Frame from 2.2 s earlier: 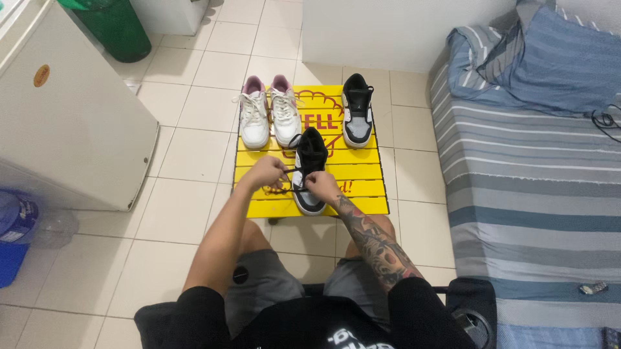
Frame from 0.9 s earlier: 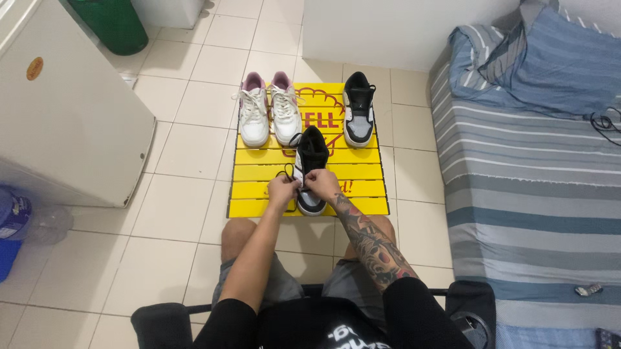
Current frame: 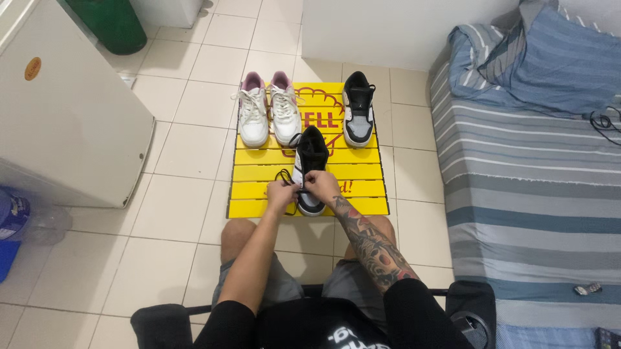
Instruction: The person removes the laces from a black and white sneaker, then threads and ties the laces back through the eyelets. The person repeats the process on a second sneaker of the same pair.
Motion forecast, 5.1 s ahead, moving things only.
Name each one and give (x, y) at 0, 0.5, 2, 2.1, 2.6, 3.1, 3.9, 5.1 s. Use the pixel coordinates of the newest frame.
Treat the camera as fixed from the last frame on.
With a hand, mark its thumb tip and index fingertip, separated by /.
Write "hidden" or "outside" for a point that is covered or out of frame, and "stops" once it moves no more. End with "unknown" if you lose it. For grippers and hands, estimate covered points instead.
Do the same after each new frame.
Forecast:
black shoelace: (299, 179) (298, 178) (302, 180) (302, 180) (303, 180) (305, 180) (328, 170) (322, 174)
left hand: (298, 185)/(295, 189) (299, 184)/(294, 182) (297, 182)/(279, 166) (298, 184)/(287, 169) (300, 184)/(297, 173) (299, 188)/(303, 166) stops
right hand: (306, 184)/(306, 179) (305, 185)/(306, 178) (304, 183)/(308, 181) (305, 184)/(309, 182) (307, 186)/(310, 184) (308, 183)/(310, 180) (390, 145)/(394, 146) (354, 162)/(355, 159)

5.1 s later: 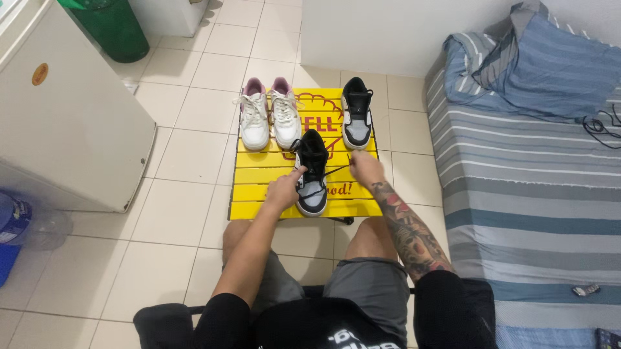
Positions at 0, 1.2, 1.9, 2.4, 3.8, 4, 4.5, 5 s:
black shoelace: (322, 174) (326, 176) (317, 170) (317, 166) (302, 157) (299, 155) (301, 165) (304, 160)
left hand: (291, 193)/(304, 167) (316, 172)/(313, 161) (306, 123)/(306, 125) (314, 171)/(314, 166) (298, 140)/(300, 146) (287, 136)/(291, 141) (292, 150)/(295, 159) (298, 143)/(297, 144)
right hand: (353, 163)/(354, 160) (352, 135)/(352, 130) (322, 128)/(320, 122) (322, 170)/(324, 173) (305, 189)/(307, 166) (307, 188)/(309, 166) (311, 175)/(313, 173) (312, 176)/(311, 166)

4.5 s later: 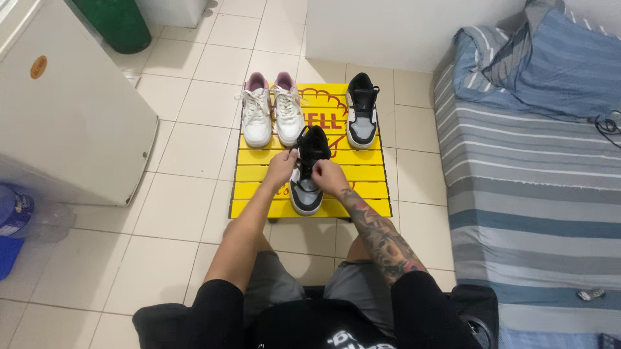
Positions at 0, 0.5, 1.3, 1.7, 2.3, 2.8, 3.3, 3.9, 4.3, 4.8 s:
black shoelace: (304, 163) (307, 158) (307, 165) (308, 163) (310, 166) (313, 152) (316, 134) stops
left hand: (295, 148)/(298, 157) (301, 141)/(299, 142) (302, 174)/(293, 170) (302, 170)/(300, 166) (305, 162)/(300, 160) (301, 106)/(307, 112) (302, 62)/(309, 66) (298, 55)/(303, 50) (304, 55)/(313, 50) (303, 55)/(311, 48)
right hand: (314, 173)/(316, 171) (315, 175)/(314, 164) (314, 176)/(315, 171) (315, 174)/(315, 170) (320, 174)/(323, 173) (336, 109)/(331, 117) (342, 74)/(335, 83) (347, 67)/(338, 73) (343, 59)/(335, 65) (345, 57)/(336, 63)

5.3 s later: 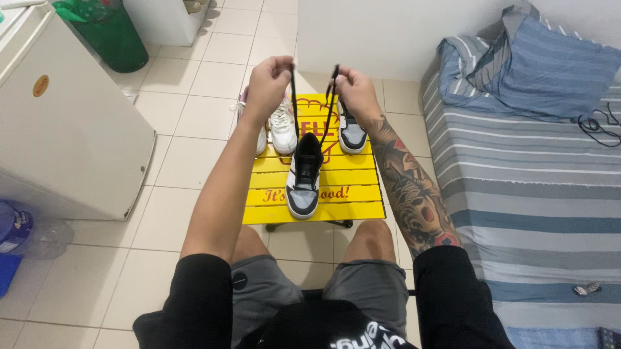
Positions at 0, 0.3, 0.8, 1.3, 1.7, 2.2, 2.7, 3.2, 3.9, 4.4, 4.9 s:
black shoelace: (310, 138) (306, 163) (305, 169) stops
left hand: (288, 73)/(290, 58) (276, 143)/(275, 133) (294, 189)/(298, 184) (297, 187)/(298, 185) (293, 188)/(297, 185) (292, 192)/(301, 176) (293, 193)/(302, 175) (296, 184)/(298, 180) (289, 186)/(300, 173) (291, 189)/(301, 174) (285, 187)/(300, 174)
right hand: (338, 80)/(335, 78) (336, 142)/(337, 140) (321, 178)/(318, 173) (320, 184)/(311, 173) (315, 187)/(308, 177) (302, 187)/(304, 186) (306, 189)/(307, 189) (308, 187)/(309, 186) (309, 174)/(316, 171) (307, 177)/(310, 174) (313, 171)/(316, 169)

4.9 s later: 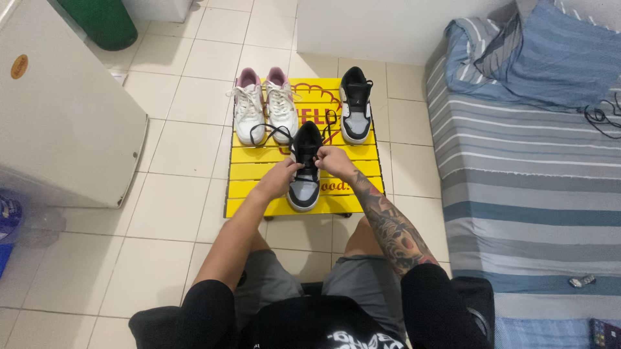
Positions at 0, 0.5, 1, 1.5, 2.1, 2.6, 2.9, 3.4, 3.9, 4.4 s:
black shoelace: (309, 163) (311, 159) (310, 163) (310, 166) (308, 165) (308, 167) (309, 159) (312, 147) (315, 131) (317, 131)
left hand: (288, 180)/(303, 167) (313, 187)/(312, 178) (314, 173)/(308, 171) (306, 167)/(298, 167) (294, 168)/(293, 165) (294, 155)/(294, 165) (300, 155)/(293, 158) (302, 104)/(303, 114) (308, 74)/(310, 80) (312, 65)/(315, 70)
right hand: (317, 164)/(320, 162) (316, 162)/(322, 161) (322, 169)/(316, 161) (321, 177)/(318, 174) (323, 180)/(318, 172) (313, 175)/(317, 176) (320, 142)/(319, 149) (328, 99)/(320, 102) (326, 81)/(317, 80) (332, 76)/(325, 74)

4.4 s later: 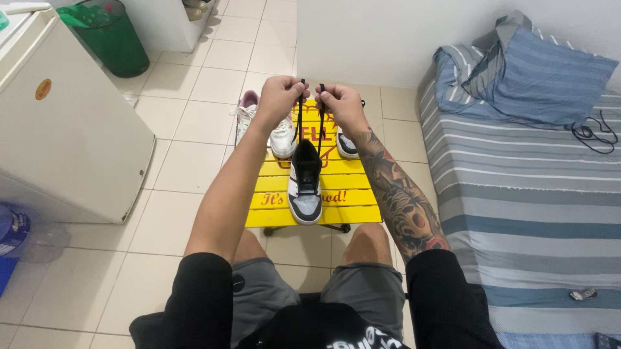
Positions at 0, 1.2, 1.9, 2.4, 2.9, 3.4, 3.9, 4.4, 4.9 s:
black shoelace: (310, 142) (315, 130) (306, 171) (306, 183) (303, 184) stops
left hand: (304, 83)/(307, 88) (314, 104)/(320, 96) (254, 96)/(254, 92) (166, 111)/(158, 106) (175, 124)/(169, 112) (290, 177)/(284, 176) (289, 187)/(289, 181) stops
right hand: (323, 93)/(316, 91) (318, 103)/(316, 84) (360, 111)/(356, 104) (409, 128)/(407, 123) (352, 153)/(347, 145) (305, 182)/(302, 176) (302, 187)/(302, 182) stops

